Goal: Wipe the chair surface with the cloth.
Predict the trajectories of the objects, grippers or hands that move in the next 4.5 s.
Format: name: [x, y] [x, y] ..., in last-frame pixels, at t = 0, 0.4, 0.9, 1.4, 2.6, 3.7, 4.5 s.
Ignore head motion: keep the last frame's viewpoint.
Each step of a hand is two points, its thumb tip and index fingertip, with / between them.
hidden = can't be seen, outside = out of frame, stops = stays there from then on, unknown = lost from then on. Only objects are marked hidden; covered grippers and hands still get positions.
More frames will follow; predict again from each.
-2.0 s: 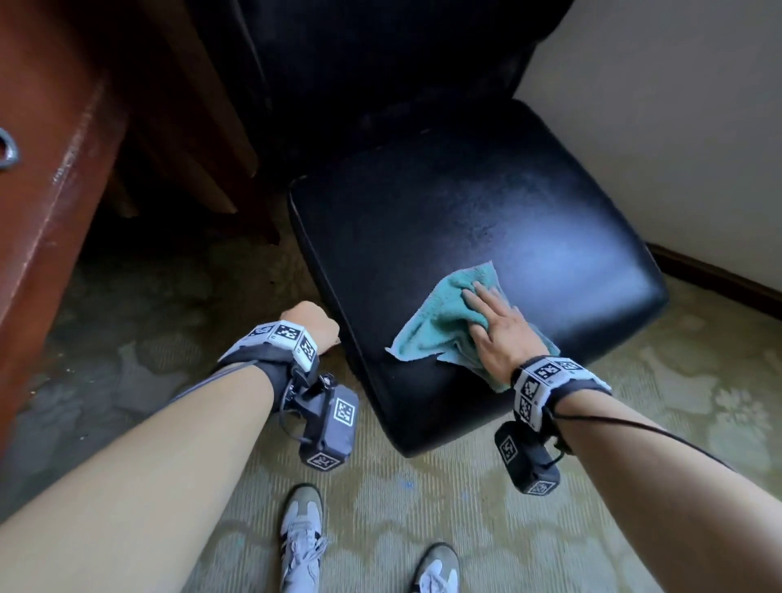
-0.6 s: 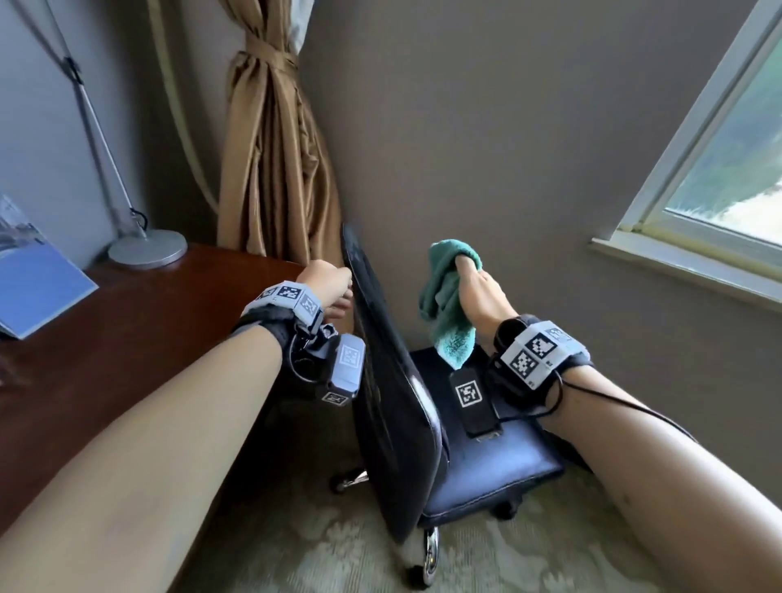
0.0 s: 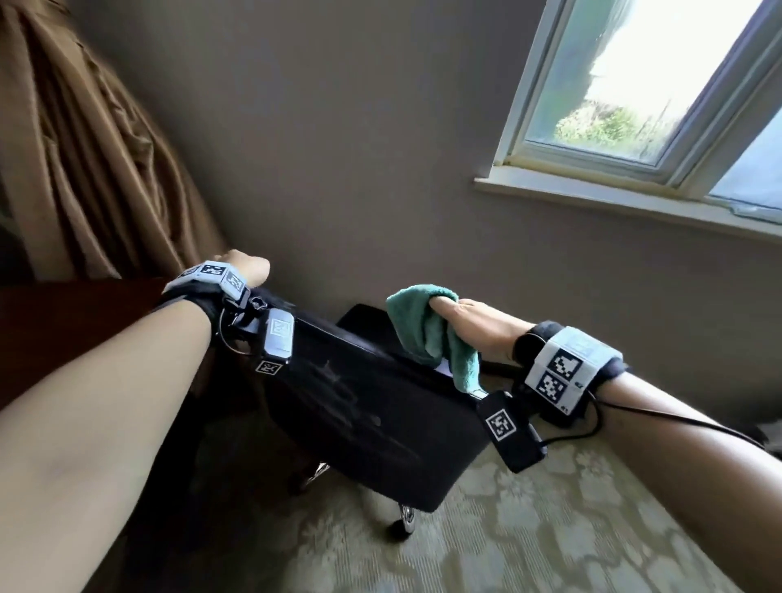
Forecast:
teal cleaning cloth: [430, 328] [445, 344] [527, 340] [425, 358] [491, 355] [477, 345] [482, 341]
black office swivel chair: [373, 410] [386, 411] [424, 427] [426, 426] [447, 419] [431, 408] [419, 369]
left hand: [262, 269]/[243, 268] [267, 294]/[245, 297] [337, 362]/[333, 371] [319, 367]/[330, 366] [446, 337]/[420, 352] [427, 335]/[418, 356] [441, 355]/[416, 328]
right hand: [433, 300]/[430, 339] [456, 350]/[458, 370] [466, 343]/[458, 353] [347, 372]/[348, 371] [511, 345]/[498, 347] [507, 335]/[502, 348] [518, 347]/[504, 348]

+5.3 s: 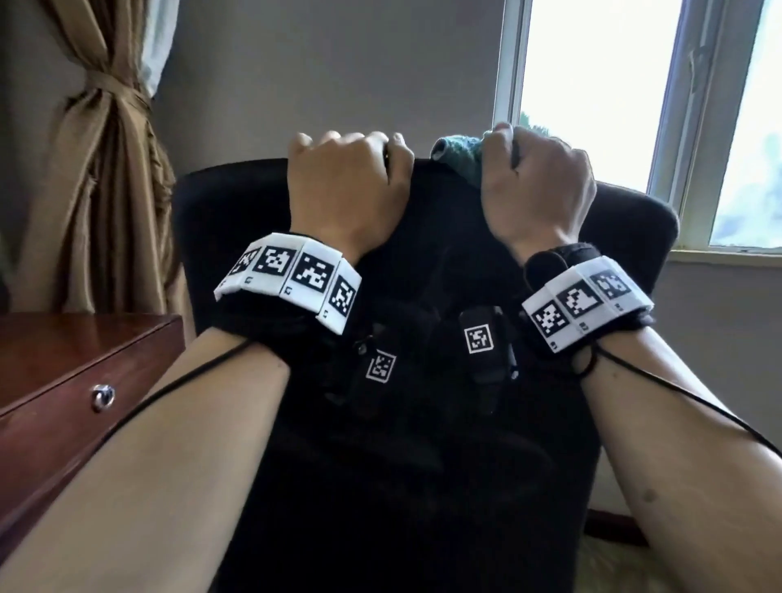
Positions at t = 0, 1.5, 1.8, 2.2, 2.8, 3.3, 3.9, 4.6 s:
teal cleaning cloth: [462, 156] [470, 220] [493, 198] [374, 206] [321, 217] [361, 239] [453, 257] [420, 357]
black office swivel chair: [422, 403] [407, 382] [417, 386] [431, 388] [423, 391] [432, 386] [412, 374] [412, 374]
left hand: [394, 137]/[375, 174] [345, 163]/[315, 159] [303, 135]/[275, 171] [272, 152]/[258, 202] [218, 152]/[290, 188] [246, 173]/[270, 189] [324, 265]/[313, 201] [352, 248]/[338, 186]
right hand: [503, 117]/[508, 180] [429, 256]/[456, 175] [463, 192]/[485, 138] [330, 230]/[331, 173] [279, 249]/[272, 192] [325, 288]/[308, 223] [408, 278]/[430, 219] [385, 348]/[372, 296]

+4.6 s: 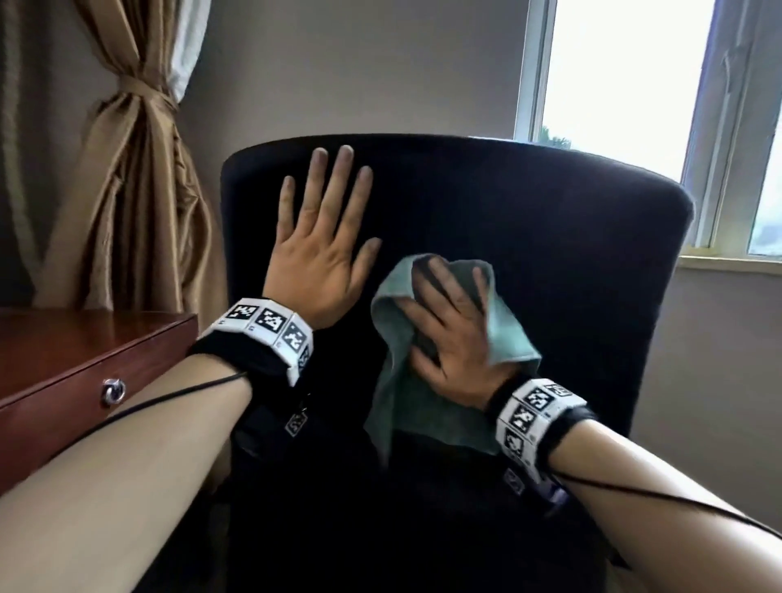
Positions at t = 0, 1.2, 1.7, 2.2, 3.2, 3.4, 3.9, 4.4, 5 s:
teal cleaning cloth: [442, 355] hidden hidden [636, 298] [460, 387] [426, 387] [444, 354] [400, 284] [318, 285]
left hand: [372, 236]/[360, 169] [455, 186]/[448, 126] [437, 185]/[426, 125] [431, 185]/[417, 123] [383, 239]/[386, 176] [324, 272]/[324, 214] [315, 303]/[324, 254] [355, 323]/[341, 249] [321, 325]/[306, 259]

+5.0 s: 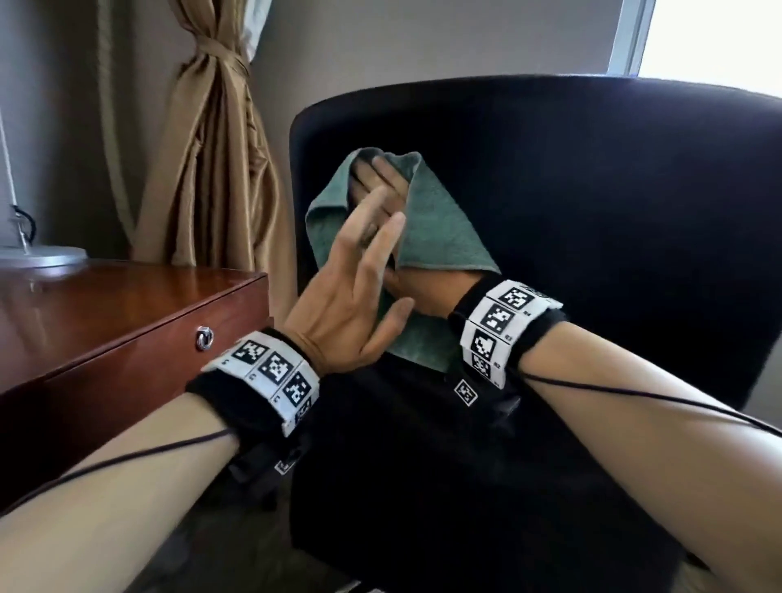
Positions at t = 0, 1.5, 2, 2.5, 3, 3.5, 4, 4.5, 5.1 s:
teal cleaning cloth: [401, 245] [372, 302] [386, 370] [365, 342] [371, 413] [428, 366] [470, 342] [471, 302] [575, 214]
left hand: [411, 283]/[399, 214] [428, 327]/[408, 256] [454, 396]/[433, 321] [431, 349]/[407, 294] [438, 423]/[410, 355] [475, 383]/[479, 322] [522, 367]/[525, 310] [508, 313]/[517, 266] [474, 282]/[454, 213]
right hand: [362, 236]/[358, 191] [444, 107]/[468, 75] [443, 113]/[465, 76] [420, 124]/[439, 66] [465, 322]/[469, 269] [518, 319]/[514, 274] [551, 330]/[572, 278] [517, 309]/[530, 258] [509, 202]/[601, 185]

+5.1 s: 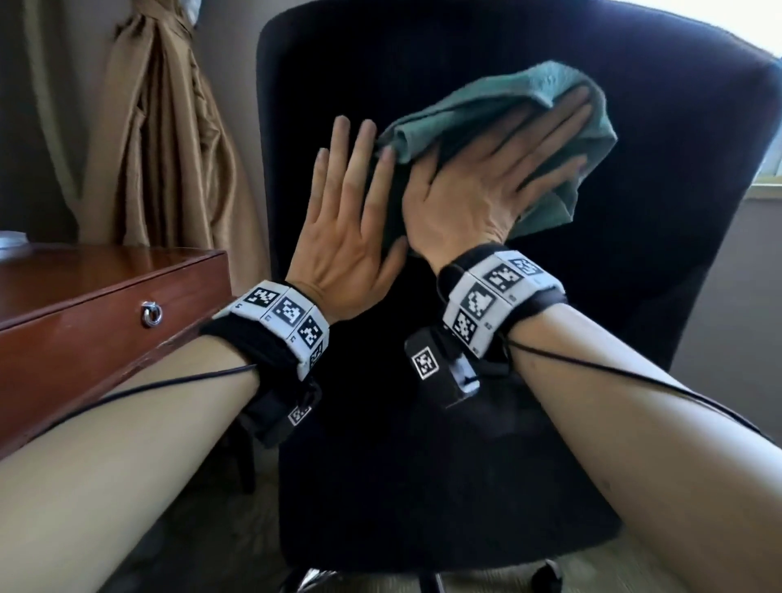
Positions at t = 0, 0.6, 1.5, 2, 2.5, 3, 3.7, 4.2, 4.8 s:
teal cleaning cloth: [507, 149] [550, 268] [511, 343] [580, 340] [607, 369] [653, 360] [631, 341] [506, 368] [367, 435]
left hand: [408, 226]/[382, 152] [418, 233]/[385, 161] [390, 252]/[361, 188] [396, 252]/[379, 191] [397, 256]/[391, 197] [460, 254]/[409, 200] [478, 259]/[436, 206] [382, 263]/[401, 220] [343, 279]/[347, 224]
right hand: [438, 137]/[533, 117] [495, 233]/[489, 231] [450, 351]/[479, 288] [507, 339]/[564, 286] [535, 356]/[606, 315] [608, 318]/[664, 322] [555, 304]/[594, 313] [440, 369]/[471, 336] [368, 452]/[329, 426]

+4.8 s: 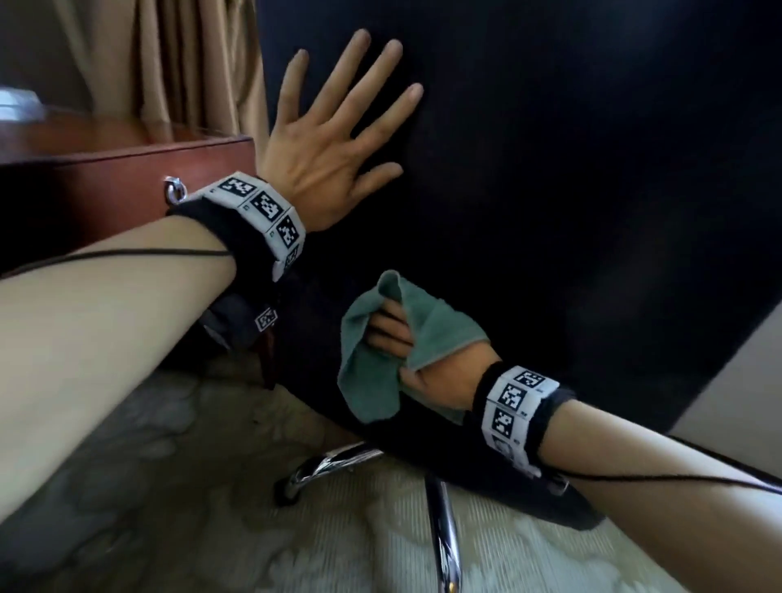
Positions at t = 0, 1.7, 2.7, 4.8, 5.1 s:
teal cleaning cloth: [401, 345] [337, 324] [344, 422] [438, 477] [535, 343]
left hand: [402, 158]/[417, 79] [361, 193]/[394, 151] [349, 202]/[363, 151] [415, 280]/[361, 236] [438, 280]/[376, 244]
right hand: [400, 361]/[362, 331] [314, 353]/[297, 310] [343, 436]/[326, 385] [447, 481]/[414, 440] [527, 375]/[507, 318]

